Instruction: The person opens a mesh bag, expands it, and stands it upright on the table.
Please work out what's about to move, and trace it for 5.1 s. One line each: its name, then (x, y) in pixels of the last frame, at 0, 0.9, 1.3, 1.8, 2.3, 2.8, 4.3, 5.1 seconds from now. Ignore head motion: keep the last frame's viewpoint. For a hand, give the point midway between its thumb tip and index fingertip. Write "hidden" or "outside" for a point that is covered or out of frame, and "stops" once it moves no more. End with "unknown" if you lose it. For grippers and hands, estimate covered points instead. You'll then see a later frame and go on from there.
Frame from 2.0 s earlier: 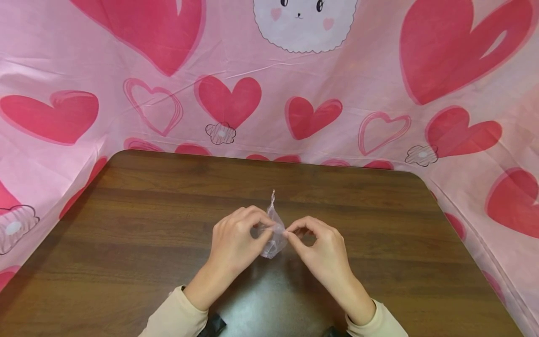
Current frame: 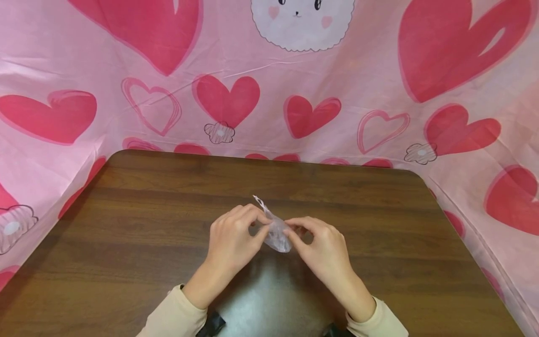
left hand: (269, 225) (279, 231) (277, 226) (264, 221) (272, 223) (265, 223) (273, 226) (265, 223)

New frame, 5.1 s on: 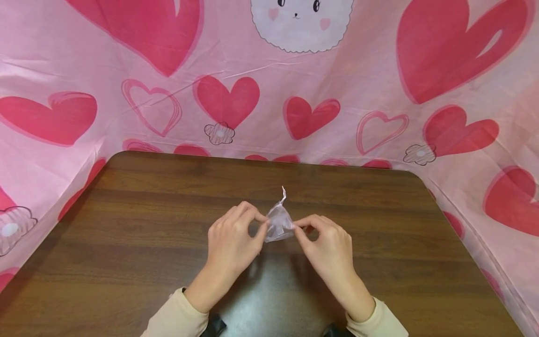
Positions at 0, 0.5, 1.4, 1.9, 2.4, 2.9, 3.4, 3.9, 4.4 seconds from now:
small translucent white mesh drawstring bag: (279, 225) (280, 226) (276, 229) (280, 242) (273, 234) (275, 232) (278, 234) (278, 238) (277, 233)
left hand: (265, 223) (267, 225) (265, 222) (276, 228) (262, 221) (262, 223) (268, 224) (269, 225) (265, 222)
right hand: (294, 229) (296, 231) (292, 231) (289, 229) (284, 236) (288, 236) (291, 232) (287, 235) (292, 234)

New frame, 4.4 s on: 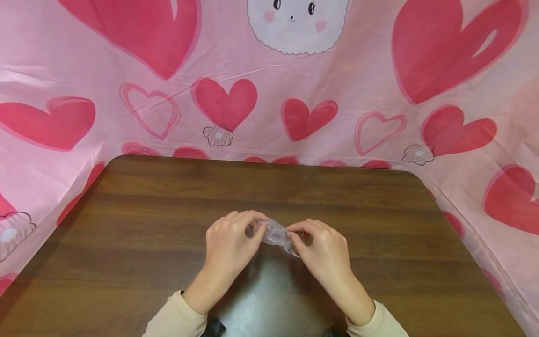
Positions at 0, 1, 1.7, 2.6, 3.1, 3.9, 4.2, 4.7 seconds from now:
small translucent white mesh drawstring bag: (275, 234) (277, 232) (278, 225) (276, 217) (279, 216) (285, 213) (282, 225) (276, 235)
right hand: (290, 234) (289, 235) (292, 229) (303, 219) (301, 221) (309, 215) (303, 221) (293, 227)

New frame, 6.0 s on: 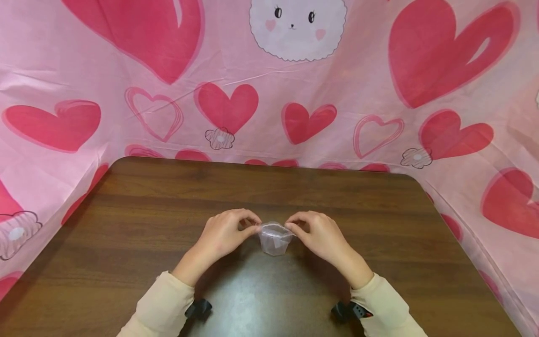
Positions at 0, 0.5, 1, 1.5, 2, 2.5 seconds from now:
left hand: (261, 228) (264, 217) (267, 227) (261, 228) (263, 232) (268, 223)

